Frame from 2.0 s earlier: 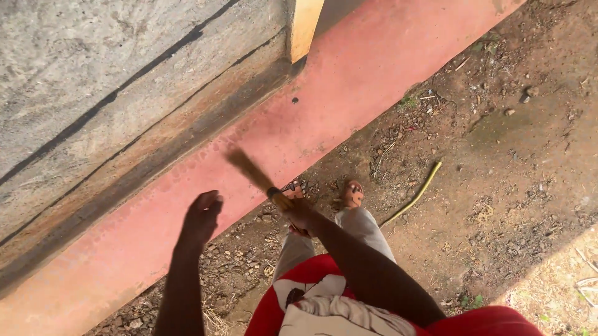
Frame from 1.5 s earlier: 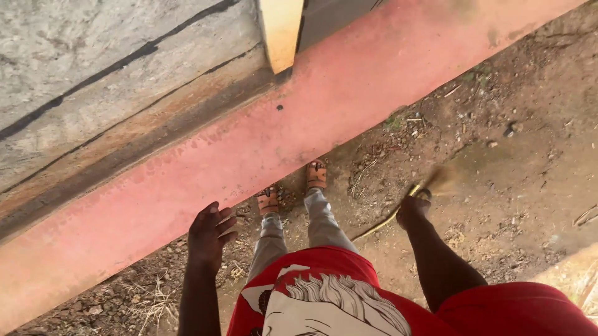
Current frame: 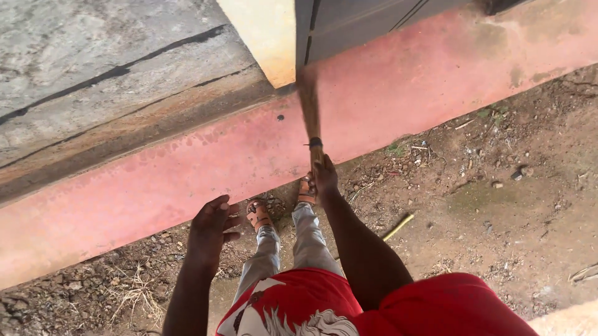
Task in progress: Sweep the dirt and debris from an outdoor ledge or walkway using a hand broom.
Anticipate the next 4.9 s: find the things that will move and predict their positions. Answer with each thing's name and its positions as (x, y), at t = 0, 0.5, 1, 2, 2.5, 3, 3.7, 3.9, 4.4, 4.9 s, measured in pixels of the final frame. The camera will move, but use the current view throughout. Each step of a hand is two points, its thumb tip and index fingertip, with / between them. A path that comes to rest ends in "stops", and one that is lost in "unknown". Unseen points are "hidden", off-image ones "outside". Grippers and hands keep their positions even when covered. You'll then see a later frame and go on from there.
straw hand broom: (315, 141) (420, 205) (282, 203) (256, 196) (428, 186) (182, 223) (283, 210) (280, 193) (264, 203) (296, 180)
left hand: (224, 208)/(228, 200) (242, 206)/(245, 200) (216, 217)/(220, 209) (224, 223)/(230, 214) (271, 219)/(277, 216) (189, 232)/(190, 235) (277, 201)/(282, 215) (271, 209)/(285, 211) (281, 221)/(289, 225) (320, 195)/(309, 188)
right hand: (316, 165)/(323, 156) (408, 212)/(416, 210) (295, 217)/(290, 203) (275, 218)/(270, 206) (408, 202)/(416, 198) (253, 241)/(254, 229) (360, 220)/(359, 217) (354, 202)/(352, 205) (398, 194)/(397, 196) (377, 201)/(374, 198)

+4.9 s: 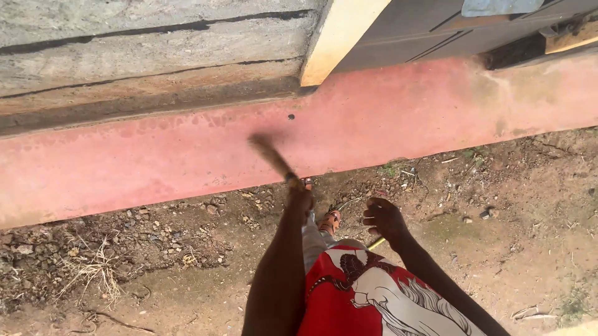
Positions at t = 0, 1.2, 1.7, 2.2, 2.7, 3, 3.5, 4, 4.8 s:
straw hand broom: (289, 175) (383, 181) (259, 188) (462, 188) (355, 170) (469, 182) (397, 163) (485, 185) (377, 177)
left hand: (311, 194)/(299, 186) (369, 194)/(368, 187) (284, 200)/(268, 194) (454, 205)/(438, 200) (302, 202)/(295, 199) (350, 197)/(344, 192) (382, 185)/(374, 180) (361, 189)/(354, 187) (360, 198)/(353, 191)
right hand: (370, 205)/(366, 203) (388, 216)/(385, 210) (396, 196)/(390, 191) (475, 194)/(465, 207) (371, 189)/(368, 167) (474, 191)/(477, 202) (409, 183)/(401, 177) (485, 197)/(483, 192) (390, 192)/(381, 179)

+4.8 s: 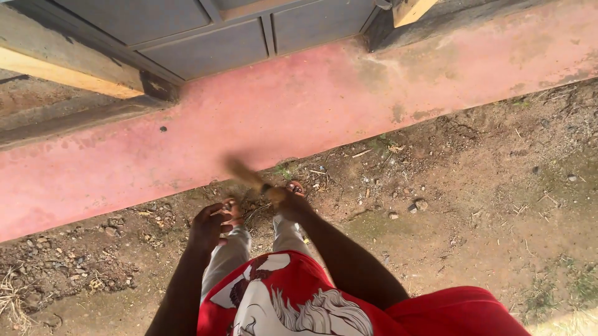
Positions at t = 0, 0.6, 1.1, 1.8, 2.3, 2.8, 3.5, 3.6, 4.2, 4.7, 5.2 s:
straw hand broom: (264, 188) (319, 168) (181, 199) (261, 172) (249, 137) (335, 169) (331, 164) (353, 177) (254, 147) (288, 156) (234, 124)
left hand: (222, 215)/(223, 206) (298, 186)/(297, 186) (206, 191)/(204, 197) (287, 192)/(286, 193) (272, 149)/(248, 144) (327, 199)/(324, 175) (324, 188)/(318, 169) (341, 199)/(341, 178) (263, 165)/(248, 152) (305, 183)/(286, 166) (261, 139)/(234, 130)
right hand: (277, 204)/(272, 189) (343, 191)/(327, 201) (323, 205)/(326, 198) (369, 198)/(367, 192) (374, 196)/(374, 188) (370, 195)/(370, 188) (366, 208)/(368, 203) (365, 206)/(366, 201) (357, 216)/(360, 211) (346, 213)/(348, 209) (355, 211)/(358, 205)

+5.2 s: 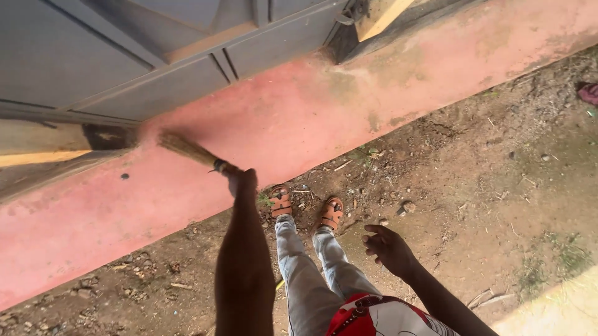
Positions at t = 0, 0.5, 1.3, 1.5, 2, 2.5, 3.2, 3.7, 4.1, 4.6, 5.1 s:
straw hand broom: (218, 164) (369, 207) (321, 182) (363, 189) (238, 215) (492, 201) (334, 155) (498, 139) (330, 175) (512, 136) (313, 206)
left hand: (250, 174)/(219, 169) (346, 228)/(352, 201) (323, 215)/(313, 192) (354, 227)/(347, 223) (202, 225)/(202, 218) (294, 191)/(289, 187) (301, 208)/(293, 203) (335, 176)/(329, 171) (329, 177)/(322, 170) (315, 198)/(310, 194) (317, 204)/(309, 196)
right hand: (365, 240)/(366, 230) (381, 245)/(380, 239) (373, 250)/(373, 244) (366, 222)/(354, 225) (261, 228)/(265, 224) (461, 227)/(463, 214) (345, 167)/(340, 163) (490, 149)/(474, 150) (356, 185)/(342, 166) (495, 143)/(482, 141) (340, 217)/(328, 196)

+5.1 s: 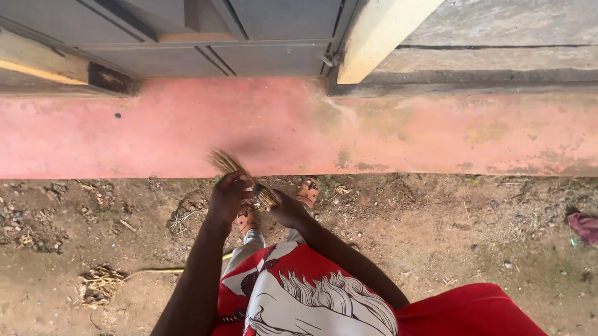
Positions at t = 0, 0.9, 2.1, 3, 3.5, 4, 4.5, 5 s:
straw hand broom: (256, 189) (299, 160) (253, 153) (239, 161) (368, 187) (282, 148) (378, 234) (294, 150)
left hand: (243, 182)/(244, 174) (257, 182)/(262, 179) (174, 200)/(183, 198) (256, 173)/(260, 179) (353, 191)/(355, 200) (291, 166)/(289, 167) (356, 243)/(360, 215) (323, 191)/(318, 186)
right hand: (273, 208)/(275, 187) (306, 187)/(316, 170) (257, 182)/(268, 165) (245, 211)/(244, 194) (391, 230)/(384, 223) (388, 251)/(384, 244) (386, 280)/(382, 273) (362, 281)/(359, 277)

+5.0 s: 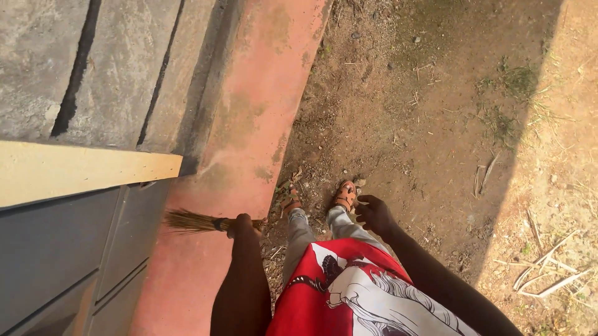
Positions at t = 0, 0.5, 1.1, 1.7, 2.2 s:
straw hand broom: (219, 224) (304, 172) (270, 182) (246, 203) (277, 172)
left hand: (270, 204)/(265, 206) (317, 201)/(305, 192) (289, 197)/(287, 200) (270, 200)/(266, 203) (290, 185)/(290, 185)
right hand: (358, 204)/(359, 200) (356, 214)/(356, 209) (359, 215)/(360, 212) (349, 216)/(349, 214) (348, 211)/(347, 207)

